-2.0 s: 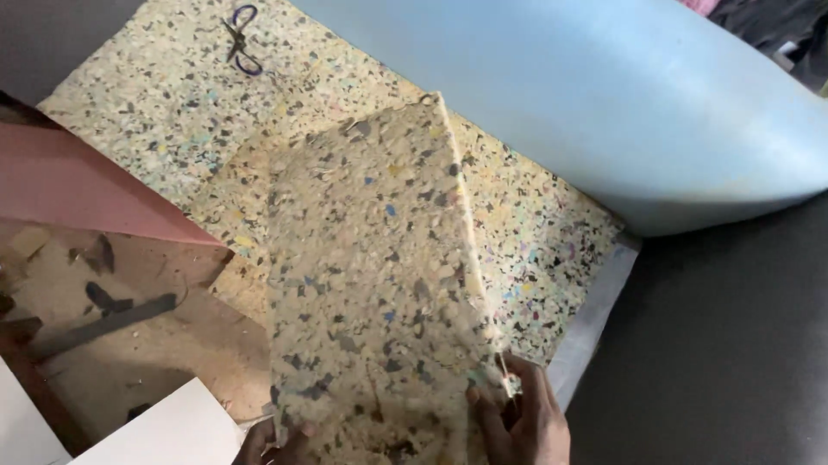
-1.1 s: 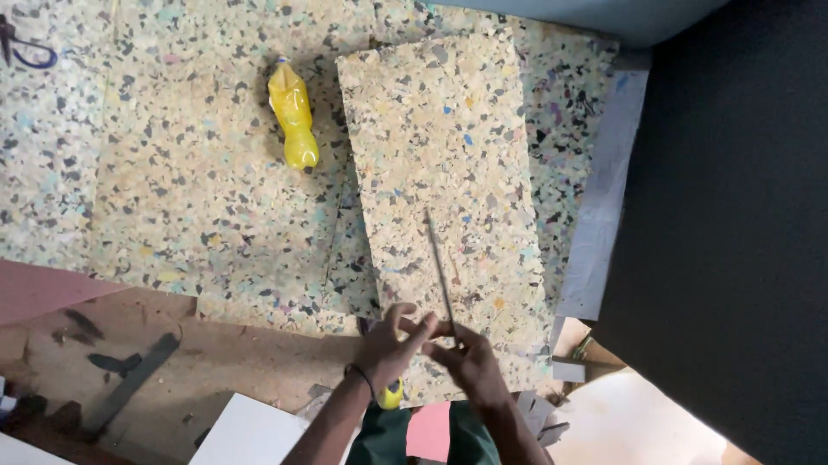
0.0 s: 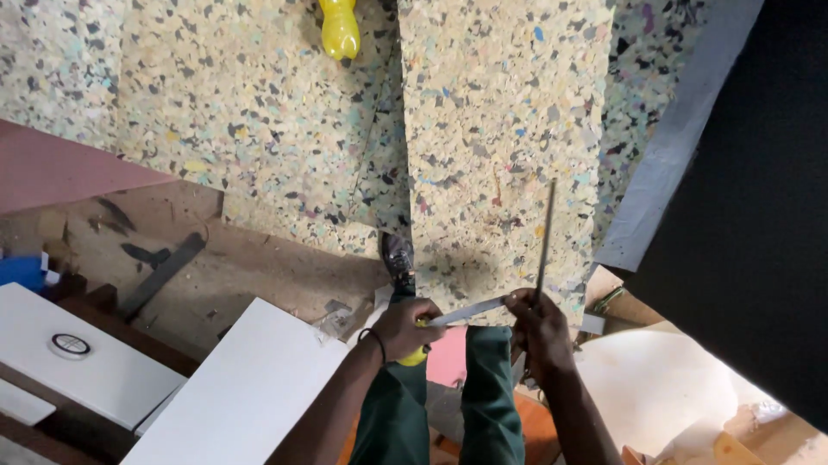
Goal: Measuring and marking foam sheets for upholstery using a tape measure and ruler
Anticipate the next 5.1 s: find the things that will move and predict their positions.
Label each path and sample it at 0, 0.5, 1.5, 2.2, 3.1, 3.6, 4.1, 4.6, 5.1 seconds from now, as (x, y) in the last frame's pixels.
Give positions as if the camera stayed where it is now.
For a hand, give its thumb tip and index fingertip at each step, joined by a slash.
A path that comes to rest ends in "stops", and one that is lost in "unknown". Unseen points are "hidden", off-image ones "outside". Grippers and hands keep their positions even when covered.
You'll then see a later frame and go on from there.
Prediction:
rectangular speckled foam piece: (502, 136) (502, 136) (502, 136) (502, 136) (502, 136) (502, 136) (502, 136) (502, 136) (493, 160)
yellow tape measure: (414, 353) (375, 318) (388, 303) (398, 308) (392, 323) (393, 322) (399, 325) (413, 356) (473, 359)
thin metal hacksaw blade: (543, 252) (553, 264) (534, 267) (538, 387) (502, 342) (503, 340) (519, 382) (501, 336) (500, 334)
left hand: (448, 332)/(443, 323) (409, 308)/(412, 302) (414, 307)/(414, 305) (414, 308)/(414, 313) (414, 307)/(410, 311) (415, 307)/(409, 310) (415, 308)/(407, 311) (426, 324)/(417, 340) (492, 319)/(485, 340)
right hand: (506, 302)/(511, 305) (516, 310)/(528, 306) (484, 316)/(497, 313) (541, 393)/(538, 392) (499, 356)/(505, 363) (502, 358)/(509, 369) (513, 399)/(521, 407) (503, 353)/(502, 357) (497, 350)/(498, 343)

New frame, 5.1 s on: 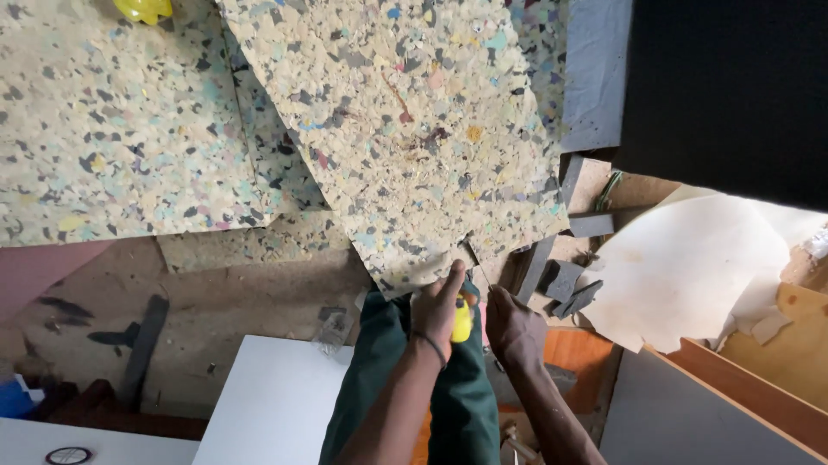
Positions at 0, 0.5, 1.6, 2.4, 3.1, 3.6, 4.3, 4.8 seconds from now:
rectangular speckled foam piece: (388, 71) (392, 69) (382, 70) outside stops
yellow tape measure: (461, 320) (466, 308) (448, 312) (462, 353) (548, 223) (522, 176) (537, 96) (559, 105)
thin metal hacksaw blade: (486, 279) (483, 286) (468, 274) (542, 296) outside outside outside outside
left hand: (466, 266)/(470, 293) (463, 259)/(468, 279) (461, 263)/(462, 279) (505, 294)/(484, 292) (588, 185)/(580, 187) (543, 142)/(533, 139) (533, 95)/(533, 85) (568, 94)/(569, 98)
right hand: (489, 299)/(488, 290) (488, 305)/(485, 299) (475, 295)/(474, 293) (524, 321)/(517, 307) (788, 149)/outside outside outside outside

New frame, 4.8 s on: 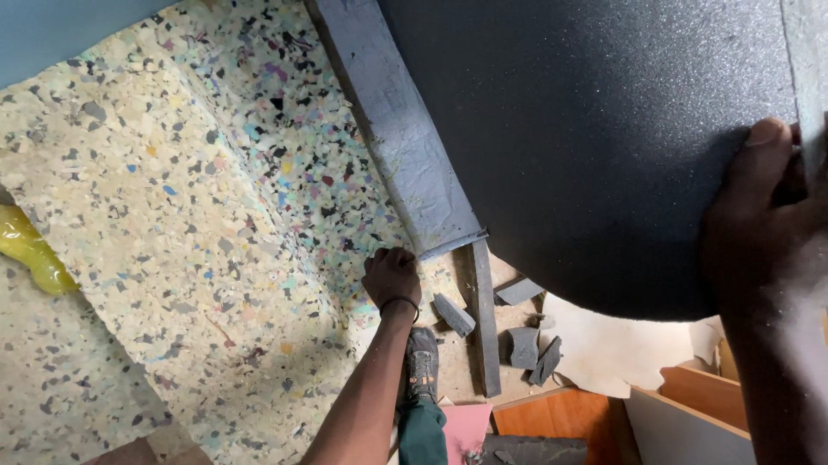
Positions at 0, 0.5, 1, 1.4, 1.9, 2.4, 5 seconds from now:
yellow tape measure: (401, 274) (401, 273) (403, 273) (402, 270) (401, 268) (400, 268) (350, 229)
thin metal hacksaw blade: (805, 84) (796, 79) (806, 78) (820, 91) (824, 101) hidden hidden
left hand: (407, 264)/(409, 267) (406, 266)/(411, 262) (407, 266)/(409, 265) (402, 267)/(410, 269) (402, 268)/(410, 268) (404, 261)/(411, 265) (350, 189)/(347, 193)
right hand: (773, 127)/(786, 140) (772, 128)/(821, 143) (777, 127)/(817, 142) (788, 120)/(799, 133) (789, 114)/(771, 140) (790, 116)/(779, 135) unknown

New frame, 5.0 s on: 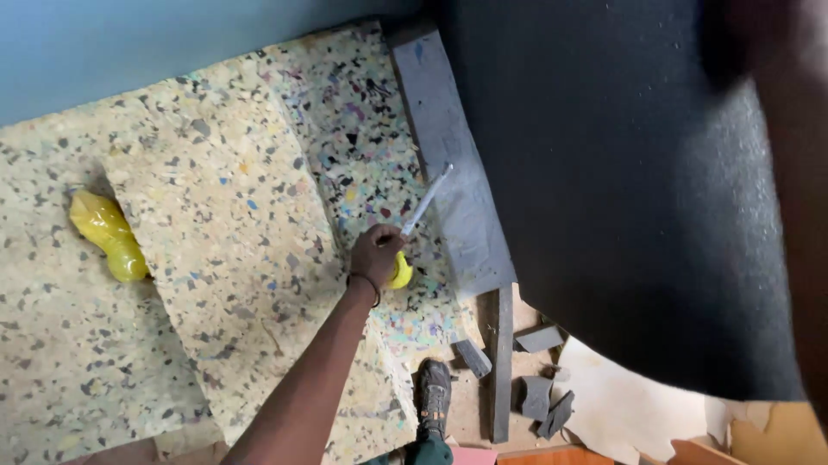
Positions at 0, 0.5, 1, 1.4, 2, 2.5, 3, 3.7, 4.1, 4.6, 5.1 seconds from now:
yellow tape measure: (400, 270) (414, 365) (355, 451) (378, 344) (395, 335) (335, 163) (326, 105) (340, 110) (341, 104) (365, 144) (231, 388)
thin metal hacksaw blade: hidden hidden hidden (788, 76) (514, 178) outside outside outside outside (490, 141) (372, 257)
left hand: (406, 234)/(402, 236) (450, 394)/(461, 384) (390, 405)/(386, 400) (381, 294)/(378, 301) (419, 288)/(417, 283) (346, 145)/(339, 147) (340, 107)/(337, 107) (347, 106)/(346, 111) (344, 97)/(339, 96) (374, 125)/(371, 126) (216, 353)/(219, 339)

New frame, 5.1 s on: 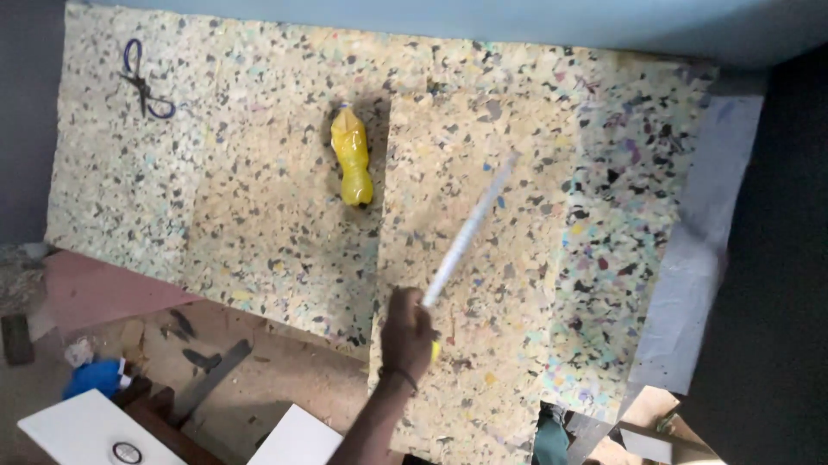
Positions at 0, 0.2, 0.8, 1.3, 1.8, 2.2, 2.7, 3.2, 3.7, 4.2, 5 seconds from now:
rectangular speckled foam piece: (468, 265) (468, 265) (495, 292) (496, 302) (496, 302) (496, 302) (496, 302) (496, 302) (496, 302) (501, 296) (506, 306)
yellow tape measure: (431, 346) (361, 330) (415, 382) (361, 222) (354, 210) (356, 201) (362, 189) (365, 186) (367, 187) (441, 188) (450, 188)
thin metal hacksaw blade: (602, 266) (541, 287) (605, 346) (546, 309) (544, 282) (542, 281) (521, 278) (472, 203) (470, 210) (474, 203) (469, 218)
left hand: (424, 309)/(426, 296) (356, 299)/(355, 290) (405, 353)/(407, 348) (376, 204)/(380, 212) (373, 184)/(376, 189) (373, 176)/(380, 188) (372, 176)/(388, 171) (383, 172)/(383, 165) (376, 174)/(393, 166) (431, 164)/(435, 145) (432, 156)/(435, 144)

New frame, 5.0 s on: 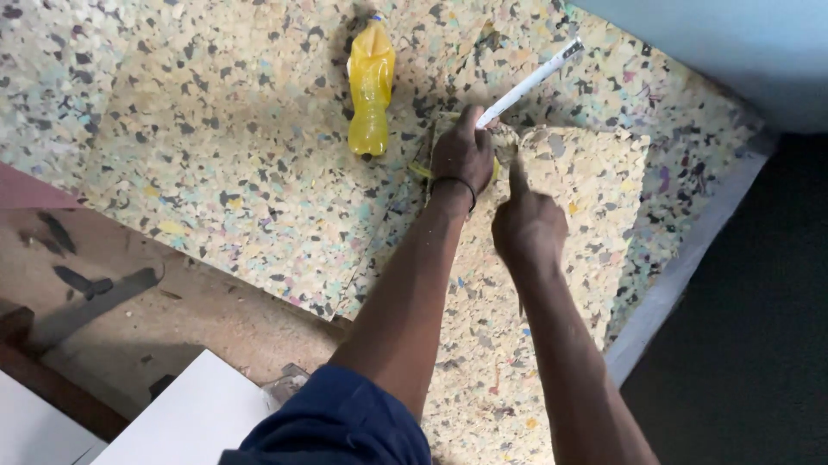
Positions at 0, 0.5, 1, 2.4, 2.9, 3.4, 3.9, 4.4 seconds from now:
rectangular speckled foam piece: (511, 310) (516, 302) (513, 299) (497, 311) (480, 301) (494, 326) (511, 303) (551, 300)
yellow tape measure: (490, 167) (497, 158) (488, 151) outside outside (385, 457) (402, 369) (446, 417)
thin metal hacksaw blade: (519, 213) (525, 217) (521, 175) (503, 455) (527, 461) outside (641, 300) (484, 348)
left hand: (484, 122)/(488, 107) (485, 119)/(491, 102) (491, 121)/(501, 112) outside outside (389, 419)/(392, 425) (396, 338)/(408, 342) (472, 370)/(458, 390)
right hand: (510, 200)/(512, 156) (511, 218)/(512, 175) (510, 186)/(515, 154) outside outside outside (590, 343)/(614, 324) (506, 407)/(509, 373)

